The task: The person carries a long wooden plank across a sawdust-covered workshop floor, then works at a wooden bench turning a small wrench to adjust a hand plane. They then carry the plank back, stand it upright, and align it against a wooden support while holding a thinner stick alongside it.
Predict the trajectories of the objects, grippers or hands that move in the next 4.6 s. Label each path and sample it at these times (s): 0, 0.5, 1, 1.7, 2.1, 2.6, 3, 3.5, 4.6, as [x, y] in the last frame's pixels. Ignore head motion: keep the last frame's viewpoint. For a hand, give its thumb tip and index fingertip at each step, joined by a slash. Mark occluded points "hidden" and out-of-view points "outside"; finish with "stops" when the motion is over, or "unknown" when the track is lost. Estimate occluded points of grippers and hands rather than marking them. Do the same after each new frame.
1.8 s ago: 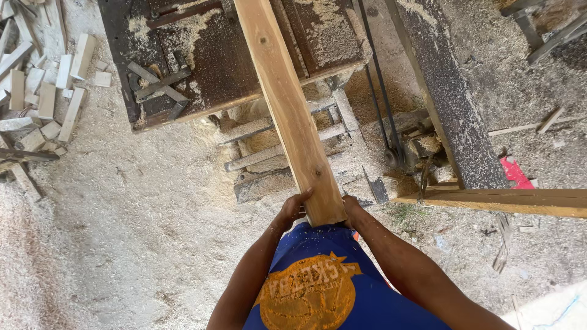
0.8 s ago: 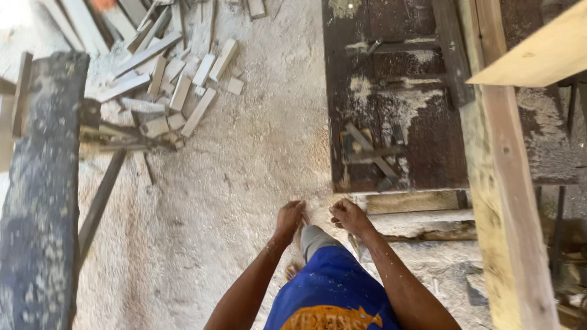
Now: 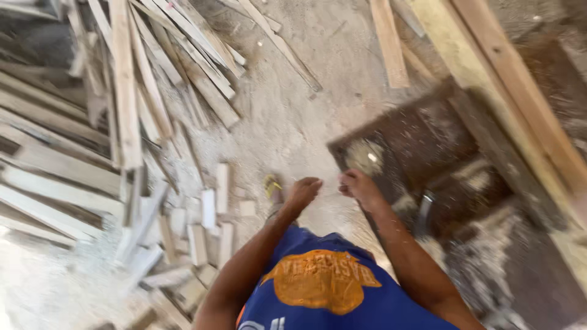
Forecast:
wide knotty wooden plank: [525, 92] [525, 92] [525, 92] [448, 24] [428, 25] outside outside outside outside
long thin wooden strip: [491, 96] [491, 96] [491, 96] [381, 151] [368, 138] [365, 130] [365, 133] [369, 136] [367, 128]
left hand: [322, 180]/[320, 187] [338, 69]/[336, 74] outside outside outside outside outside outside outside
right hand: [339, 174]/[339, 178] [339, 65]/[333, 78] outside/[384, 27] [392, 5]/[372, 34] [391, 6]/[372, 33] [381, 13]/[373, 3] [380, 14]/[372, 7] [379, 12]/[369, 23] outside

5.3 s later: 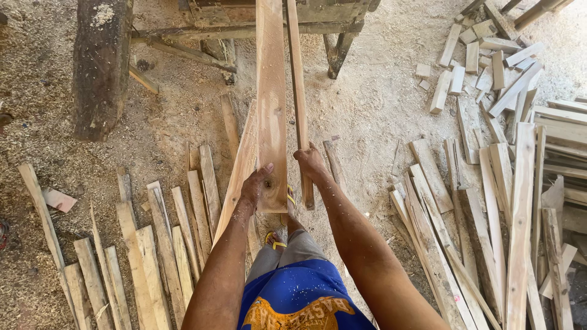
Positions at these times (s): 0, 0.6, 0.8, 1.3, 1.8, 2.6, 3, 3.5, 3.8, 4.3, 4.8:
wide knotty wooden plank: [271, 103] [271, 106] [271, 107] [273, 111] [272, 115] [272, 122] [274, 128] [273, 136] [272, 133] [274, 142] [273, 145]
long thin wooden strip: [300, 103] [300, 106] [300, 106] [302, 109] [301, 113] [302, 120] [303, 123] [303, 132] [303, 131] [304, 136] [305, 141]
left hand: [271, 163]/[274, 163] [272, 173]/[273, 171] [271, 174]/[274, 171] [273, 179]/[275, 176] [271, 188]/[275, 184] [272, 197]/[278, 193] [273, 203]/[281, 203] [271, 212]/[279, 214] [273, 210]/[276, 214] [272, 219]/[275, 210] [272, 224]/[274, 215]
right hand: [294, 152]/[294, 162] [294, 158]/[297, 169] [295, 160]/[297, 169] [297, 163]/[296, 173] [299, 173]/[308, 168] [297, 177]/[300, 188] [299, 185]/[300, 193] [297, 194]/[294, 194] [298, 193]/[301, 202] [300, 196]/[297, 201] [301, 200]/[297, 206]

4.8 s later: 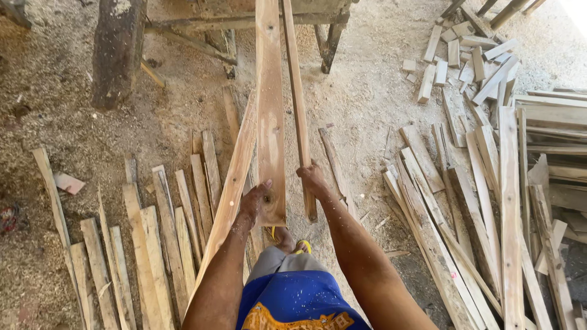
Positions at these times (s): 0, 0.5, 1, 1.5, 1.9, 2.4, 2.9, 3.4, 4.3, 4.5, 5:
wide knotty wooden plank: [271, 110] [270, 117] [269, 124] [270, 126] [269, 132] [271, 140] [271, 145] [270, 153] [271, 163] [271, 164] [271, 173]
long thin wooden strip: [300, 110] [301, 116] [301, 122] [301, 124] [301, 129] [303, 136] [304, 141] [303, 147] [306, 159] [305, 161] [306, 167]
left hand: [270, 180]/[272, 179] [270, 185]/[272, 183] [270, 192]/[272, 190] [270, 199]/[271, 195] [269, 205]/[270, 201] [271, 214]/[274, 208] [270, 221]/[274, 214] [271, 231]/[271, 223] [272, 242]/[275, 233] [272, 246]/[273, 237] [273, 256]/[275, 245]
right hand: [297, 165]/[293, 172] [296, 168]/[294, 176] [296, 176]/[294, 183] [299, 182]/[297, 190] [298, 188]/[300, 197] [296, 197]/[298, 201] [302, 202]/[301, 209] [299, 211]/[297, 216] [300, 226]/[298, 228] [301, 229]/[297, 229] [302, 234]/[303, 237]

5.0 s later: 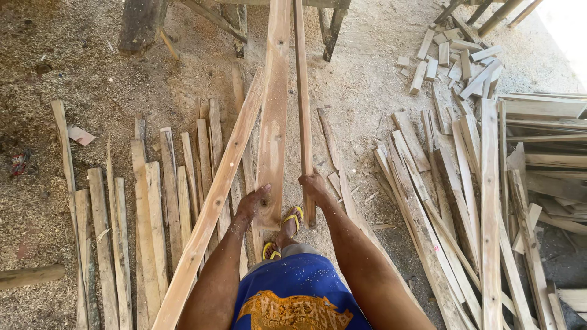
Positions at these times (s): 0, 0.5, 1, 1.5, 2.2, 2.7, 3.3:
wide knotty wooden plank: [273, 112] [274, 117] [274, 119] [275, 122] [275, 127] [275, 133] [276, 147]
long thin wooden strip: [305, 113] [305, 117] [306, 119] [306, 120] [307, 127] [308, 131] [309, 146]
left hand: [269, 185]/[271, 184] [270, 193]/[268, 191] [269, 198]/[269, 195] unknown
right hand: [296, 175]/[297, 179] [297, 182]/[296, 188] [298, 186]/[300, 190] [297, 192]/[298, 195] [298, 200]/[297, 204] [300, 201]/[299, 202] [299, 215]/[298, 222]

